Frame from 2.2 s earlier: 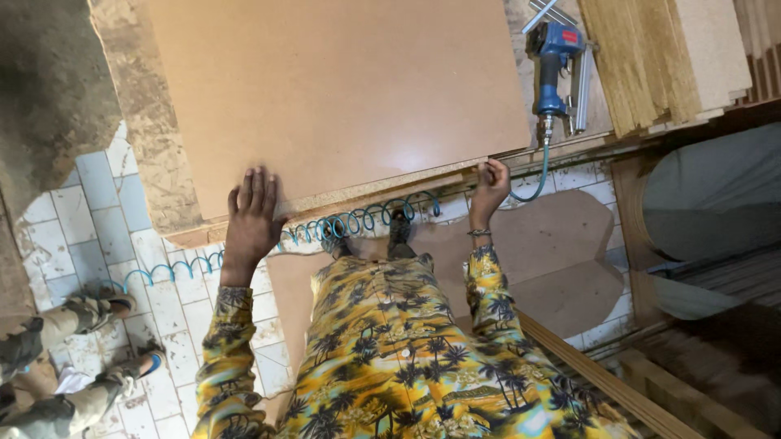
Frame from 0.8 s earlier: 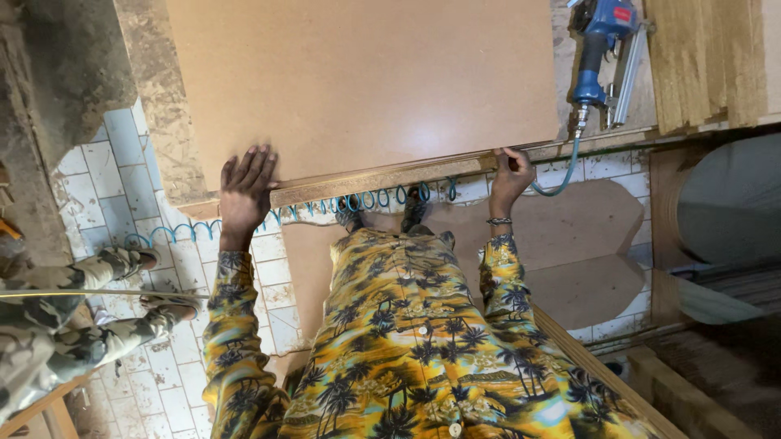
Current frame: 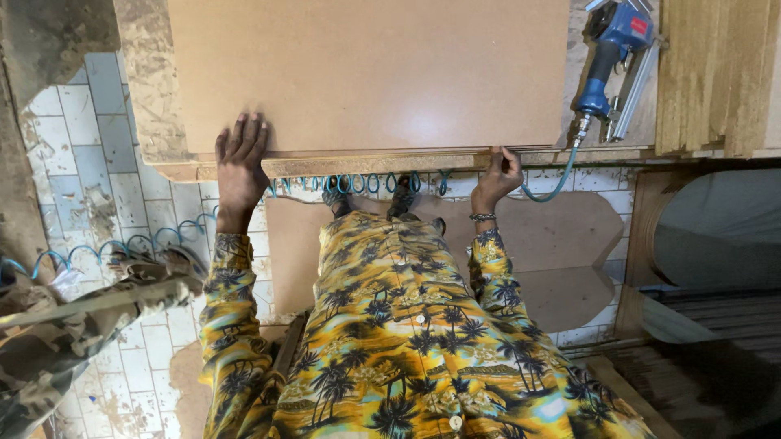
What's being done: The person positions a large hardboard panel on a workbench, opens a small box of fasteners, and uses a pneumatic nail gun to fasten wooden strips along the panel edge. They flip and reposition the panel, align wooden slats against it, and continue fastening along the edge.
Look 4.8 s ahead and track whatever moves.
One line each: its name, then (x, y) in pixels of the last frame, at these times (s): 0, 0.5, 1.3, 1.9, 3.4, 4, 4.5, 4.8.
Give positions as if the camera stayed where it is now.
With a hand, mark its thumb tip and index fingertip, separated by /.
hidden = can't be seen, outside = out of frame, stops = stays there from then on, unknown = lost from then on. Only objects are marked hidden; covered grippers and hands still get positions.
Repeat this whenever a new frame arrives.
large brown hardboard panel: (372, 71) (372, 71) (372, 71) (372, 71) (372, 71) outside (311, 24) (327, 11)
blue pneumatic nail gun: (614, 55) (614, 55) (588, 25) (437, 129) (513, 64) (550, 45) stops
left hand: (253, 154)/(265, 123) (244, 155)/(262, 120) (338, 140)/(342, 100) (345, 148)/(342, 115) (206, 130)/(191, 117) (194, 78)/(190, 107) (328, 219)/(330, 233) (312, 190)/(316, 160)
right hand: (497, 146)/(499, 148) (495, 143)/(496, 144) (596, 16)/(579, 14) (444, 125)/(450, 141) (519, 68)/(533, 67) (402, 158)/(385, 152) (454, 85)/(441, 76) (551, 14)/outside

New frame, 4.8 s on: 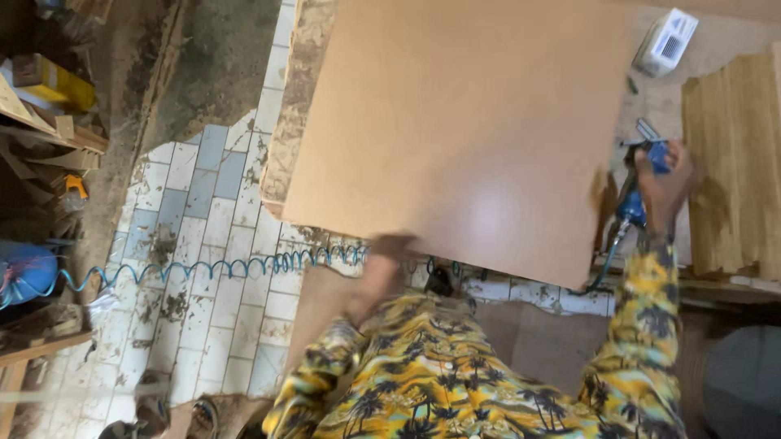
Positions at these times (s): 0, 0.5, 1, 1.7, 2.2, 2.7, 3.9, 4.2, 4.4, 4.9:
large brown hardboard panel: (458, 122) (454, 108) (460, 114) (463, 127) (468, 131) (461, 138) (454, 90) (451, 94) (449, 101) (449, 101)
left hand: (402, 260)/(413, 234) (311, 224)/(290, 188) (326, 210)/(304, 186) (344, 215)/(312, 166) (345, 215)/(320, 169) (350, 213)/(317, 164) (348, 80)/(307, 54) (349, 90)/(308, 65) (331, 84)/(301, 70) (402, 181)/(396, 157)
right hand: (638, 151)/(665, 139) (584, 183)/(588, 187) (592, 149)/(597, 145) (591, 144)/(589, 142) (593, 145)/(591, 139) (591, 149)/(589, 148) (587, 110)/(592, 95) (591, 116)/(593, 99) (595, 145)/(617, 120) (745, 219)/outside

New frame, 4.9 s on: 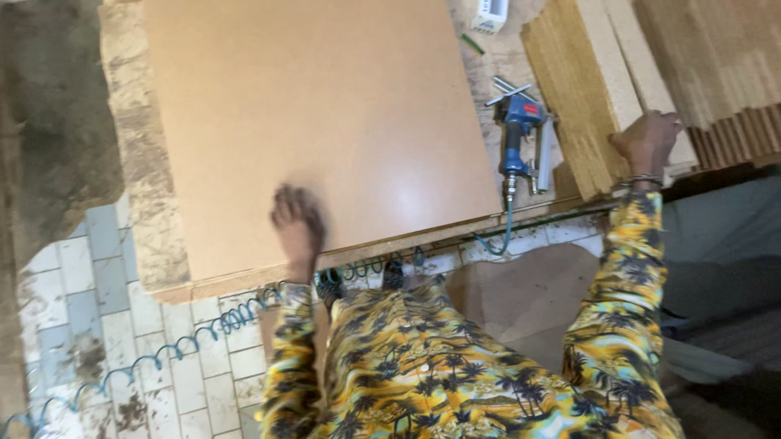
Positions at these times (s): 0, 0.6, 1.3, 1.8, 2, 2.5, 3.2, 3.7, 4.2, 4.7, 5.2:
large brown hardboard panel: (323, 116) (323, 116) (323, 116) (337, 173) (333, 173) (331, 178) (322, 185) stops
pale wooden strip: (643, 73) (325, 187) (400, 281) (448, 283) (431, 265) (375, 247) (361, 255) (357, 255) (359, 252) (362, 249) (367, 247)
left hand: (314, 207)/(299, 187) (341, 189)/(338, 177) (377, 273)/(371, 266) (332, 257)/(336, 251) (331, 255)/(329, 251) (323, 261)/(322, 252) (265, 296)/(259, 258) (257, 283)/(267, 261) (256, 272)/(266, 259) (261, 272)/(260, 257) (253, 271)/(257, 255)
right hand: (605, 137)/(646, 127) (356, 241)/(349, 244) (429, 279)/(418, 276) (481, 290)/(471, 280) (456, 269)/(447, 258) (397, 243)/(392, 251) (468, 229)/(474, 227) (468, 225)/(471, 224) (469, 224)/(475, 225) (474, 230)/(495, 204) (486, 224)/(495, 205)

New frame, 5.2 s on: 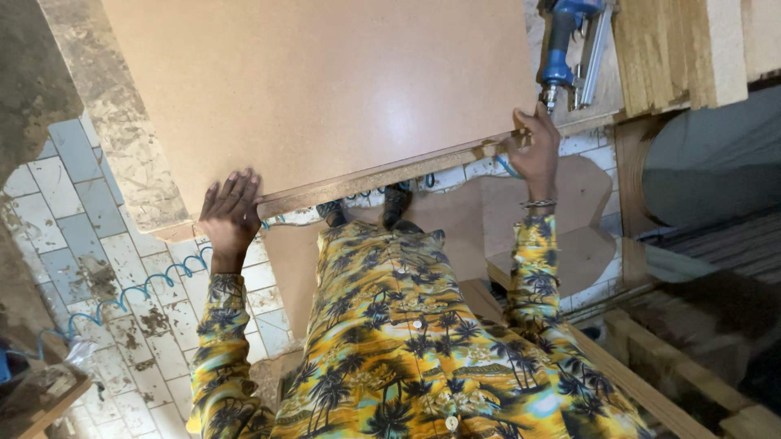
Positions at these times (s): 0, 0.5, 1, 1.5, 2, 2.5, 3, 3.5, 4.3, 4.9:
large brown hardboard panel: (332, 83) (332, 83) (332, 83) (332, 83) (332, 83) (332, 83) (332, 83) (332, 83) outside (346, 37)
blue pneumatic nail gun: (565, 37) (560, 12) (591, 17) (501, 114) (434, 127) (398, 133) (415, 122) (504, 16) outside outside
left hand: (253, 193)/(256, 176) (365, 162)/(339, 128) (367, 154)/(352, 129) (373, 157)/(359, 132) (386, 151)/(370, 124) (304, 185)/(307, 178) (296, 213)/(303, 206) (257, 193)/(260, 187) (181, 81)/(180, 98) (470, 187)/(482, 197)
right hand: (508, 135)/(522, 112) (537, 19)/outside outside/(600, 4) (536, 98)/(535, 121) (466, 107)/(484, 127) (430, 119)/(447, 134) (440, 105)/(454, 122) (507, 2)/(512, 12) (412, 124)/(391, 129) outside

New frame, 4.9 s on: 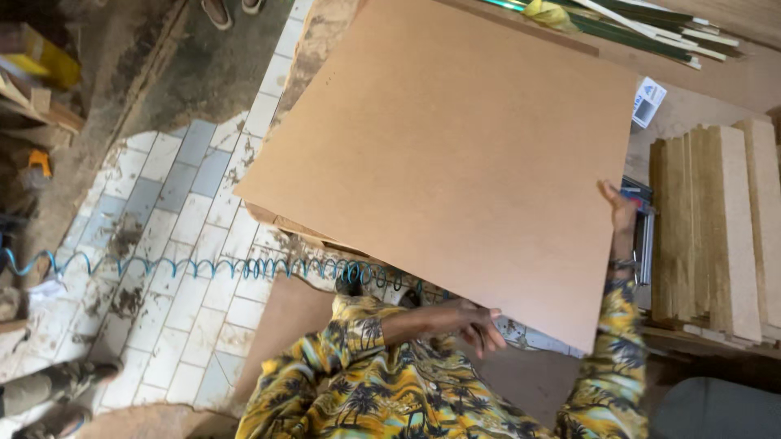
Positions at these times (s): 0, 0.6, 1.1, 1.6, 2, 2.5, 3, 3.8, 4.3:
large brown hardboard panel: (458, 165) (453, 143) (449, 133) (439, 126) (433, 107) (444, 100) (440, 102) (435, 99) (423, 110)
left hand: (494, 319)/(499, 338) (301, 202)/(293, 185) (307, 199)/(307, 183) (336, 143)/(323, 118) (370, 59)/(363, 38) (386, 82)/(373, 68) (382, 48)/(380, 34) (376, 34)/(376, 25) (355, 78)/(360, 66)
right hand: (581, 192)/(598, 178) (565, 198)/(574, 211) (583, 186)/(581, 184) (581, 179)/(596, 194) (589, 153)/(596, 170) (610, 156)/(606, 173) (616, 153)/(616, 170) (620, 163)/(621, 175) (602, 176)/(608, 196)

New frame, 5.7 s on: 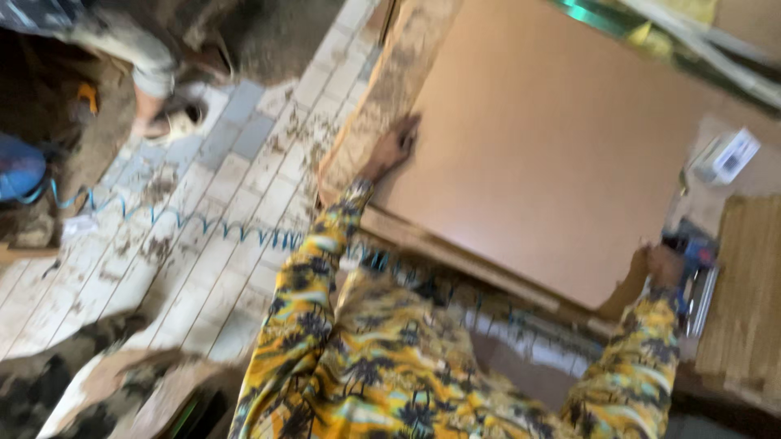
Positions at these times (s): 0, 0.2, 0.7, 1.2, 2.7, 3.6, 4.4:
large brown hardboard panel: (531, 146) (541, 183) stops
pale wooden strip: hidden hidden outside outside (548, 218) (548, 218) (545, 225)
left hand: (421, 142)/(418, 106) (432, 194)/(439, 162) (443, 261)/(451, 226) (433, 262)/(439, 229) (477, 276)/(497, 255) (463, 267)/(483, 246) (514, 225)/(530, 190)
right hand: (626, 231)/(644, 250) (641, 239)/(662, 253) (766, 316)/outside (750, 332)/outside (622, 81)/(627, 65) (613, 37)/(617, 41) (574, 359)/(579, 356)

